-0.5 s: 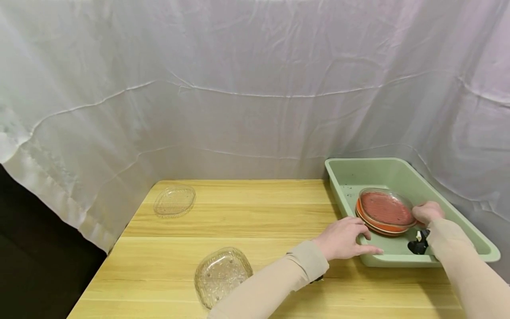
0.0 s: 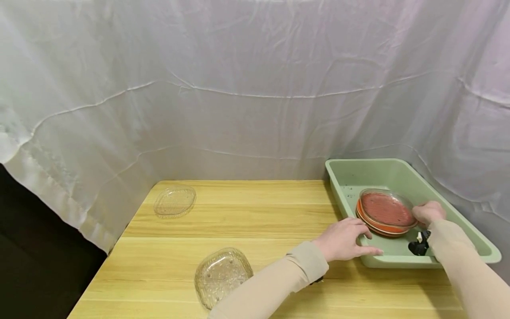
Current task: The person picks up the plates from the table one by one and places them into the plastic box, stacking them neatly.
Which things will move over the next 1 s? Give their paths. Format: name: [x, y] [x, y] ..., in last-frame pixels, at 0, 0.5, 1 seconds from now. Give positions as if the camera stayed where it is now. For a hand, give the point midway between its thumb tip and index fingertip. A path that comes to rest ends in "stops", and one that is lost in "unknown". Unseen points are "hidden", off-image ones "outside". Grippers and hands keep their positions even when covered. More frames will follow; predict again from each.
left hand: [377, 246] [361, 229] [313, 215]

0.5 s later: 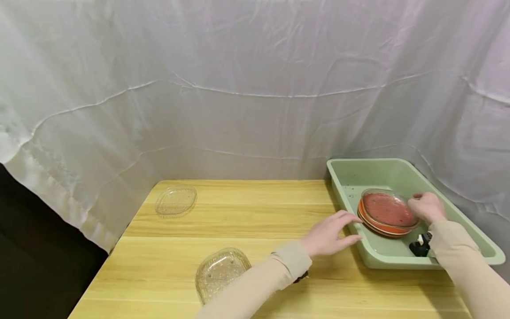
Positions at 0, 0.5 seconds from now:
left hand: [363, 229] [314, 215]
right hand: [415, 199] [379, 175]

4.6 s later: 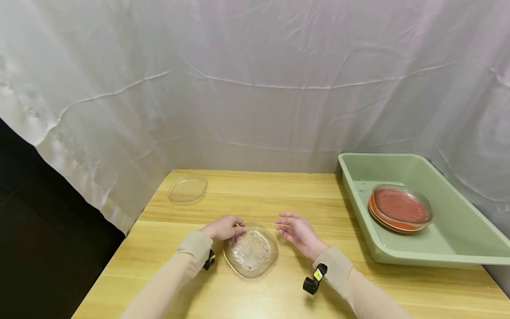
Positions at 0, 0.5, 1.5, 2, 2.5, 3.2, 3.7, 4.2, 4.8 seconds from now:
smoky textured transparent plate: [251, 251] [256, 243] [277, 214] [290, 207] [296, 208] [297, 211] [299, 211] [305, 207] [323, 193]
left hand: [247, 232] [250, 225] [264, 202] [274, 196] [278, 196] [281, 198] [279, 196] [276, 193] [293, 191]
right hand: [282, 219] [287, 216] [305, 204] [312, 200] [314, 198] [313, 204] [316, 204] [322, 202] [341, 187]

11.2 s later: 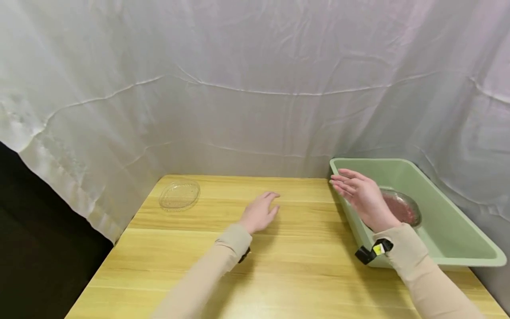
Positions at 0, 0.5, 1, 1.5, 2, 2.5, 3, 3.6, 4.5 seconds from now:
clear colorless plate: [179, 195] [179, 195] [179, 195] [180, 195] [181, 195] [199, 203] [224, 216] stops

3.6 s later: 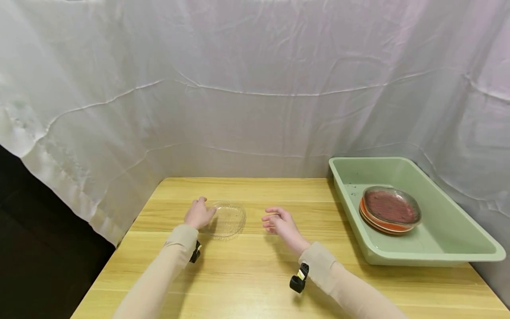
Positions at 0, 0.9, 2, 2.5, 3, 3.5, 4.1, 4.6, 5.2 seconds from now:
clear colorless plate: [224, 220] [228, 220] [264, 229] [270, 217] [274, 207] [278, 209] [281, 213] [283, 213] [290, 210]
left hand: [213, 204] [214, 221] [251, 219] [256, 208] [257, 199] [261, 196] stops
right hand: [269, 216] [269, 217] [300, 206] [304, 206] [302, 203] [301, 199] [299, 205] [300, 209] [309, 207]

